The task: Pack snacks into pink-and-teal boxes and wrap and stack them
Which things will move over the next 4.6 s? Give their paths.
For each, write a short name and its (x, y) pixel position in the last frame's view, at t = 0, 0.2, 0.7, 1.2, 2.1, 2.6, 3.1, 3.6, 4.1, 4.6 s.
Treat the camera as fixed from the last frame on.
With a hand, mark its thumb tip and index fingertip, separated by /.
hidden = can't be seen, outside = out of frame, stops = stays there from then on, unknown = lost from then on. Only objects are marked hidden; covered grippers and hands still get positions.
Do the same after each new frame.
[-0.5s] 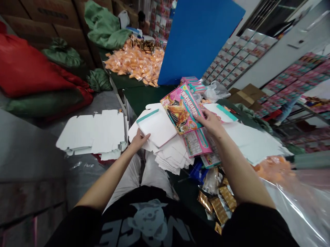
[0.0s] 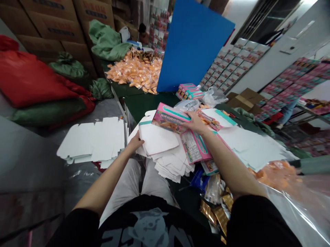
pink-and-teal snack box: (172, 118) (166, 121) (159, 122) (158, 124) (157, 119) (157, 120) (157, 119) (158, 116) stops
pink-and-teal snack box: (195, 146) (195, 146) (195, 146) (195, 146) (195, 146) (206, 140) (200, 131) (169, 126) (164, 125) (161, 126)
flat white box blank with teal flap: (158, 138) (159, 140) (160, 142) (159, 142) (164, 143) stops
left hand: (143, 141)/(141, 129) (142, 142)/(141, 130) (143, 142)/(144, 130) (145, 135)/(136, 124) (149, 129)/(144, 123) (150, 129)/(145, 123) (150, 129)/(145, 122) (148, 129)/(145, 122) (146, 131)/(146, 121) unknown
right hand: (180, 123)/(181, 113) (175, 124)/(173, 115) (166, 123)/(164, 115) (167, 125)/(164, 116) (185, 121)/(179, 109) (205, 136)/(195, 132) (200, 132)/(191, 122) (165, 128)/(165, 119) (163, 129)/(162, 119) (158, 127)/(158, 117)

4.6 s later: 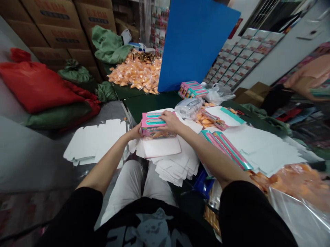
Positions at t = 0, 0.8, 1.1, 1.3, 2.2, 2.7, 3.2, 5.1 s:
pink-and-teal snack box: (212, 145) (212, 145) (214, 154) (213, 145) (173, 153) (172, 155) (171, 154) (168, 153)
pink-and-teal snack box: (232, 150) (232, 150) (232, 150) (232, 150) (232, 150) (232, 150) (232, 150) (226, 144)
right hand: (157, 128)/(158, 118) (200, 125)/(203, 118) (210, 145)/(219, 139) (217, 140)/(219, 130) (188, 169)/(174, 168) (193, 166)/(200, 153) (187, 153)/(181, 142) (233, 148)/(241, 135)

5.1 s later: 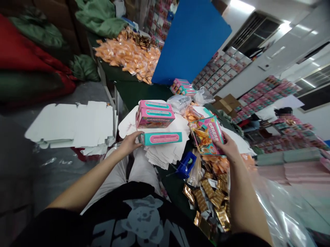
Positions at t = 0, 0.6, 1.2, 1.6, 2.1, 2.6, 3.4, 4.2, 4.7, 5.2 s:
pink-and-teal snack box: (161, 139) (168, 150) (164, 122) (159, 132) (161, 132) (163, 126) (165, 120) (159, 131) (161, 132) (161, 132)
pink-and-teal snack box: (207, 136) (200, 141) (205, 141) (205, 141) (205, 141) (205, 141) (205, 141) (205, 141) (200, 140) (200, 140)
left hand: (143, 143)/(144, 132) (145, 147)/(152, 145) (137, 142)/(134, 127) (145, 142)/(140, 123) (148, 142)/(146, 131) (149, 137)/(146, 138) (140, 135)/(134, 127) (148, 138)/(145, 125) stops
right hand: (212, 138)/(218, 129) (201, 136)/(208, 127) (174, 131)/(174, 121) (165, 137)/(164, 125) (185, 130)/(185, 121) (176, 140)/(174, 127) (173, 127)/(173, 111) (166, 138)/(162, 121) (202, 138)/(208, 131) (200, 139)/(208, 132)

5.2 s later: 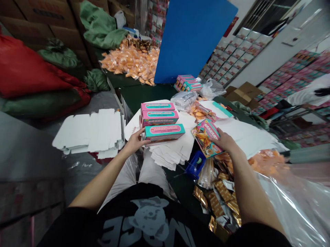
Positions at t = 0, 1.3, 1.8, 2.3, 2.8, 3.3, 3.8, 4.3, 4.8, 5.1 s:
pink-and-teal snack box: (164, 132) (161, 129) (157, 136) (152, 145) (149, 148) (139, 145) (149, 142) (160, 131) (164, 133) (168, 133)
left hand: (150, 140)/(147, 128) (146, 131)/(143, 127) (141, 149)/(134, 151) (133, 162)/(132, 157) (130, 165)/(129, 158) (124, 163)/(119, 159) (136, 158)/(129, 144) (145, 145)/(140, 131) (149, 140)/(148, 129) (150, 140)/(149, 129)
right hand: (208, 136)/(217, 128) (192, 142)/(196, 131) (155, 155)/(163, 139) (153, 165)/(160, 147) (148, 168)/(156, 150) (142, 165)/(149, 147) (161, 156)/(171, 143) (179, 149)/(185, 137) (218, 131)/(215, 130) (214, 134)/(219, 130)

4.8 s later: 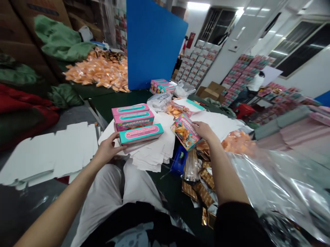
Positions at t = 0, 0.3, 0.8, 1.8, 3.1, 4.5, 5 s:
pink-and-teal snack box: (187, 132) (189, 133) (166, 103) (139, 124) (139, 127) (135, 122) (137, 122)
left hand: (126, 146)/(124, 134) (126, 146)/(125, 134) (125, 148)/(125, 136) (125, 150)/(124, 138) (126, 151)/(123, 137) (125, 145)/(124, 138) (128, 145)/(115, 129)
right hand: (192, 124)/(190, 123) (189, 128)/(193, 123) (179, 113)/(180, 96) (149, 126)/(141, 116) (149, 130)/(140, 118) (141, 120)/(139, 114) (148, 116)/(147, 109)

